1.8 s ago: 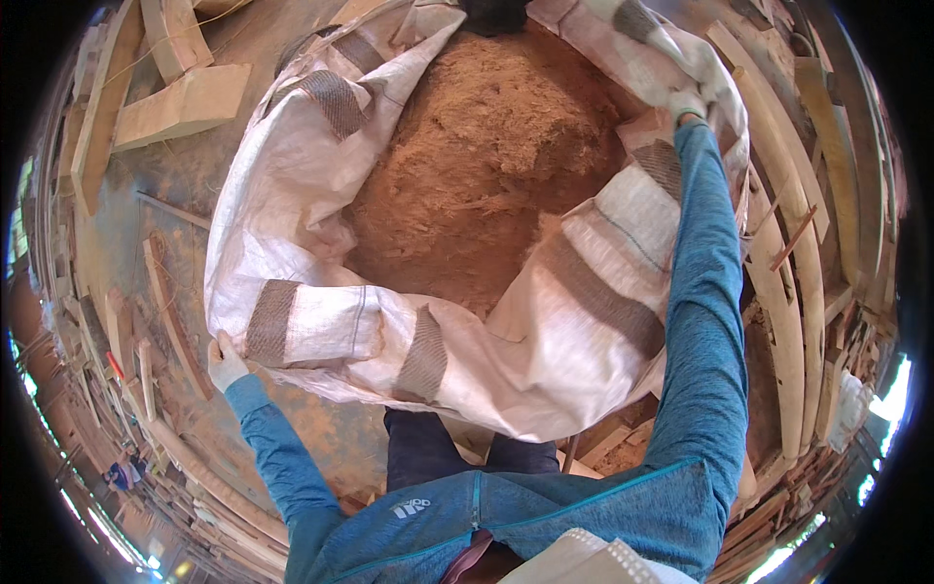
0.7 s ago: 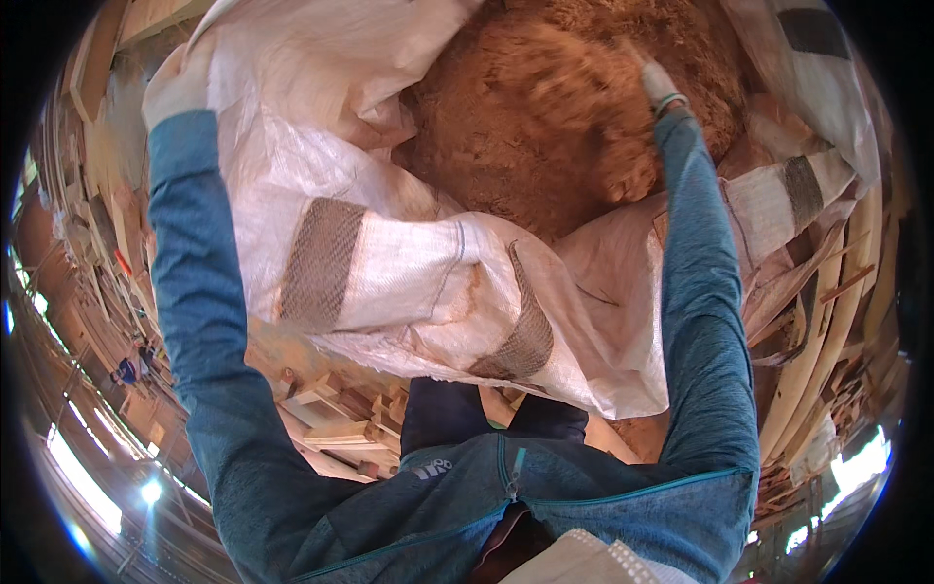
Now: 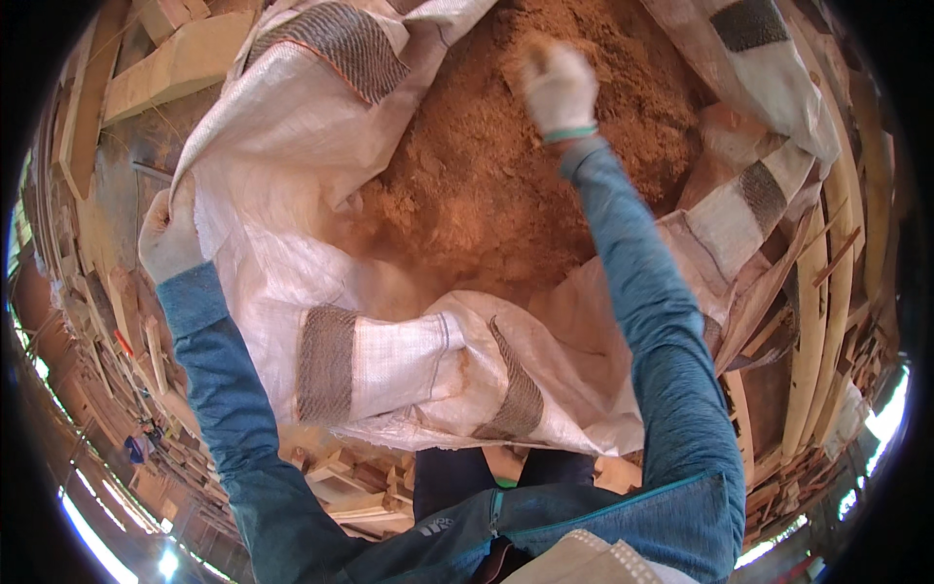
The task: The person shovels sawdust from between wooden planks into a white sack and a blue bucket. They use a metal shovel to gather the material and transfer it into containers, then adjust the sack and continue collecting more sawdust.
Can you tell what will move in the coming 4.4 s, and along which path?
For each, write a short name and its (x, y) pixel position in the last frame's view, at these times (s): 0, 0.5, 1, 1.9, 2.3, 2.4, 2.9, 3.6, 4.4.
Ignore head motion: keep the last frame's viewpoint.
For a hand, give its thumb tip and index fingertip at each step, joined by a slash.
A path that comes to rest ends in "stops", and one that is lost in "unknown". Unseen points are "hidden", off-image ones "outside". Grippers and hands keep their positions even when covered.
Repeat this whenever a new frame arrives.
large white woven sack: (489, 212) (450, 202) (513, 223) (483, 304) (473, 305) (477, 300) (515, 221) (545, 255) (582, 273)
left hand: (183, 183)/(190, 189) (165, 199)/(176, 210) (232, 186)/(206, 170) (546, 459)/(556, 415) (548, 462)/(551, 427) (543, 455)/(545, 426) (527, 294)/(545, 301) (606, 347)/(593, 310) (667, 583)/(703, 572)
right hand: (519, 56)/(530, 47) (447, 79)/(486, 80) (553, 74)/(568, 50) (565, 152)/(589, 123) (535, 245)/(554, 228) (524, 285)/(536, 264) (603, 260)/(614, 225) (665, 504)/(606, 466) (650, 459)/(623, 421)

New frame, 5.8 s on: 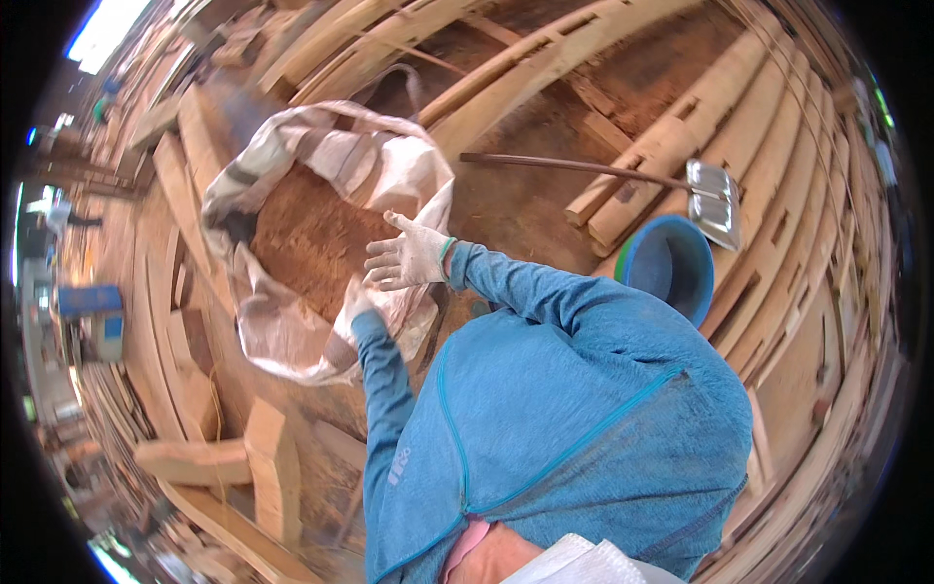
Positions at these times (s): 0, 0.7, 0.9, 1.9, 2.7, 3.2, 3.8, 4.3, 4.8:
large white woven sack: (328, 241) (442, 98) stops
blue and green plastic bucket: (667, 272) (667, 272) (667, 272) (667, 272) (713, 286) (702, 309) (712, 183) (639, 105) (619, 108)
left hand: (356, 279)/(361, 275) (543, 191)/(535, 181) (576, 184)/(572, 176) (607, 137)/(605, 138) (583, 139)/(573, 140) (590, 130)/(583, 134) (604, 139)/(596, 144) (565, 136)/(557, 145) (534, 175)/(530, 184)
right hand: (390, 214)/(372, 250) (551, 117)/(528, 115) (586, 105)/(568, 101) (682, 210)/(678, 205) (689, 279)/(683, 270) (667, 303)/(668, 300) (684, 234)/(678, 231) (658, 158)/(657, 168) (630, 152)/(631, 161)

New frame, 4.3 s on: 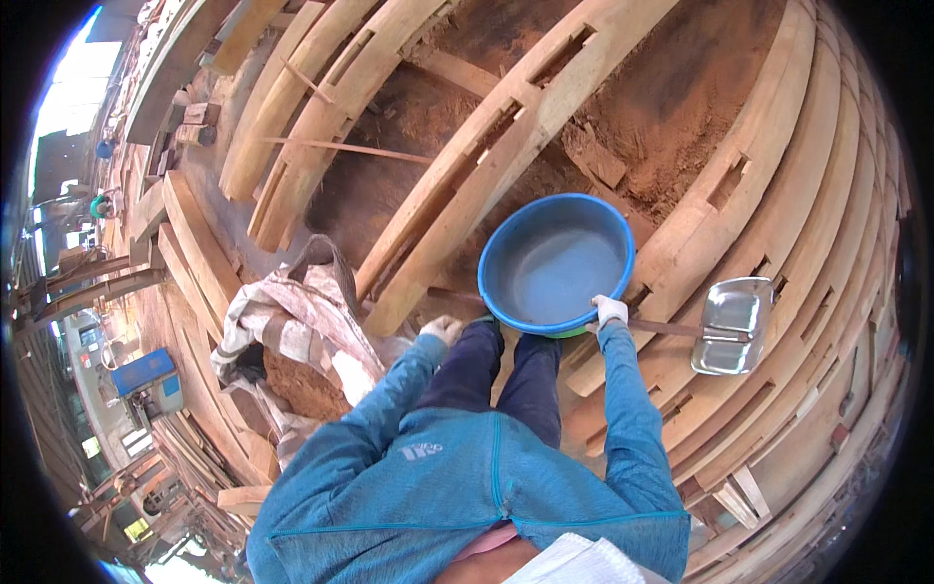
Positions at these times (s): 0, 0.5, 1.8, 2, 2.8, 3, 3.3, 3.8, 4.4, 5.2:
metal shovel with wooden handle: (649, 326) (649, 326) (652, 279) (667, 293) (556, 537) (545, 531) (547, 523) (479, 528) (435, 509) (443, 460)
blue and green plastic bucket: (556, 266) (536, 235) (550, 235) stops
left hand: (460, 322)/(457, 325) (442, 355)/(442, 359) (463, 373)/(471, 332) (437, 370)/(442, 353) (290, 283)/(285, 275) (291, 282)/(285, 276) (288, 287)/(286, 276) (283, 298)/(283, 284) (284, 300)/(288, 288) (282, 285)/(285, 274)
right hand: (596, 296)/(598, 302) (566, 262)/(570, 268) (631, 339)/(624, 343) (629, 353)/(623, 355) (608, 343)/(602, 353) (609, 340)/(603, 350) (610, 341)/(601, 349) (622, 351)/(616, 356) (623, 346)/(616, 352) (643, 344)/(636, 346)

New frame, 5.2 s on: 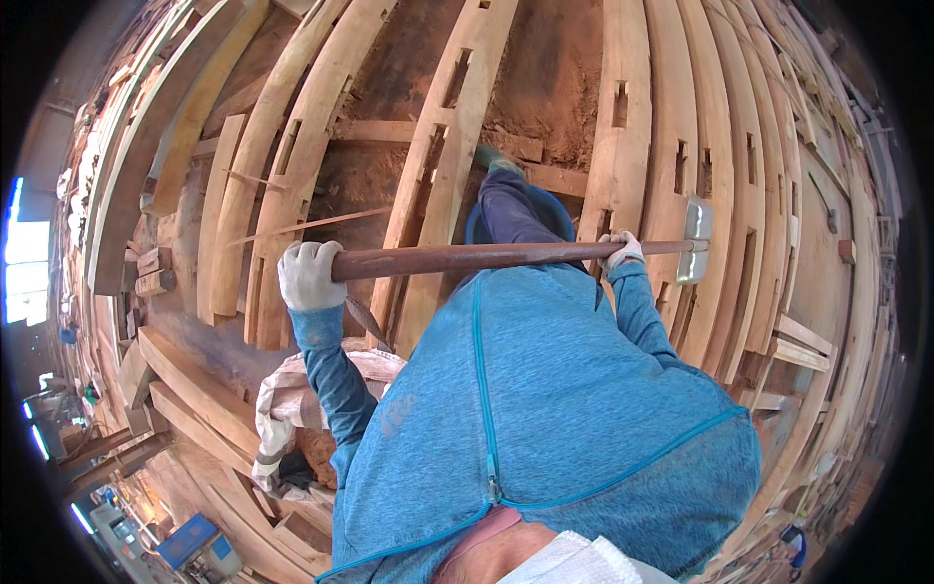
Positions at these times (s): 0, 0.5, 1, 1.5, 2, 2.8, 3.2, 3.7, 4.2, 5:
metal shovel with wooden handle: (547, 253) (546, 237) (575, 144) (620, 77) (629, 18) outside outside outside outside outside
left hand: (334, 268)/(338, 248) (330, 244)/(335, 220) (354, 77)/(364, 59) (408, 4)/outside outside outside outside outside outside (595, 12)/(595, 21)
right hand: (626, 232)/(622, 235) (622, 221)/(620, 226) (632, 180)/(635, 179) (650, 114)/(653, 112) (654, 42)/(655, 44) outside outside outside outside outside

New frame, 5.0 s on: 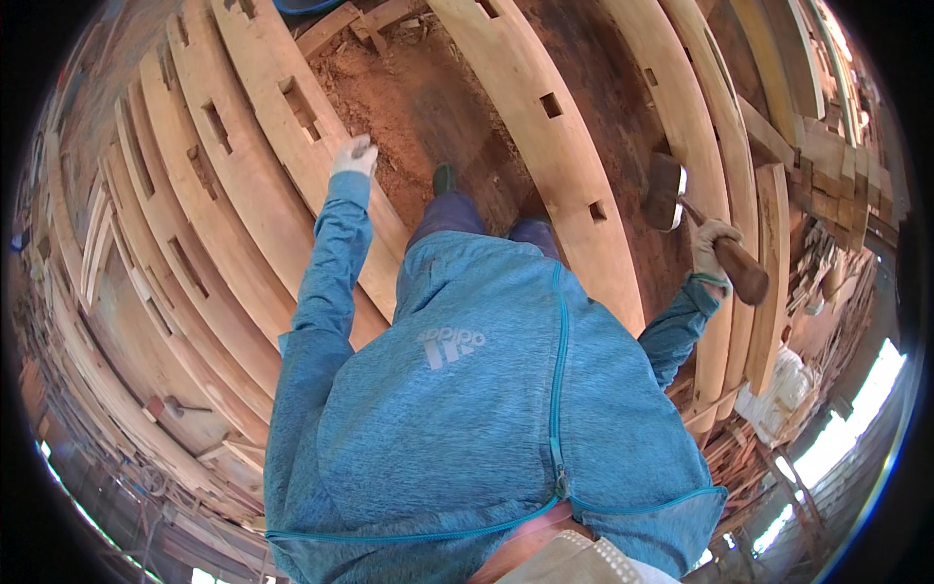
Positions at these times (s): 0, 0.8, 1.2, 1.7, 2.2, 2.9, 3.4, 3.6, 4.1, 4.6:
metal shovel with wooden handle: (696, 216) (687, 209) (698, 203) (696, 172) (684, 140) (667, 115) (666, 128) (667, 116) (646, 68) (668, 136)
left hand: (376, 147)/(369, 140) (317, 215)/(320, 215) (360, 194)/(360, 190) (382, 228)/(382, 224) (336, 140)/(337, 137) (274, 149)/(275, 153) (319, 70)/(321, 68) (271, 127)/(275, 131) (258, 216)/(258, 224) (300, 52)/(301, 58)
right hand: (736, 225)/(732, 230) (729, 219)/(727, 228) (750, 189)/(749, 190) (737, 148)/(738, 152) (722, 133)/(721, 131) (692, 117)/(689, 115) (699, 129)/(696, 125) (693, 115)/(688, 111) (664, 62)/(662, 56) (699, 142)/(697, 136)

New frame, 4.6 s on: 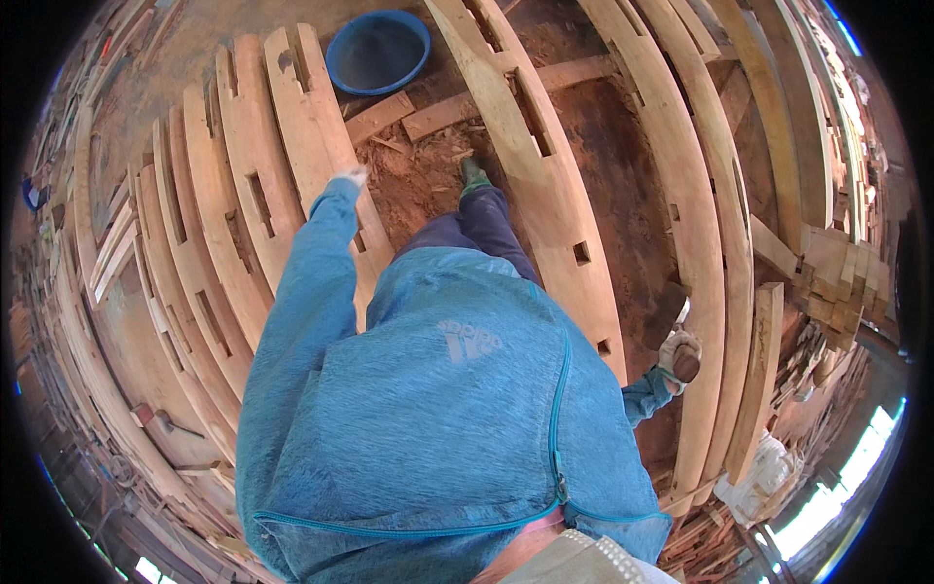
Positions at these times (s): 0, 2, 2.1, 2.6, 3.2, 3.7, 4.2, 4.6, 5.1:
metal shovel with wooden handle: (677, 330) (604, 433) (605, 431) (593, 390) (545, 451) (536, 458) (514, 424) (491, 401) (501, 409)
left hand: (367, 168)/(367, 171) (449, 491)/(445, 493) (457, 488)/(452, 489) (526, 478)/(516, 471) (578, 572)/(570, 573) (598, 565)/(590, 568) (582, 531)/(572, 534) (556, 508)/(539, 507) (559, 550)/(543, 547)
right hand: (701, 339)/(701, 332) (575, 414)/(576, 421) (577, 417)/(578, 423) (598, 391)/(596, 394) (534, 453)/(536, 457) (533, 460)/(538, 470) (502, 415)/(509, 421) (471, 367)/(480, 375) (494, 416)/(502, 423)

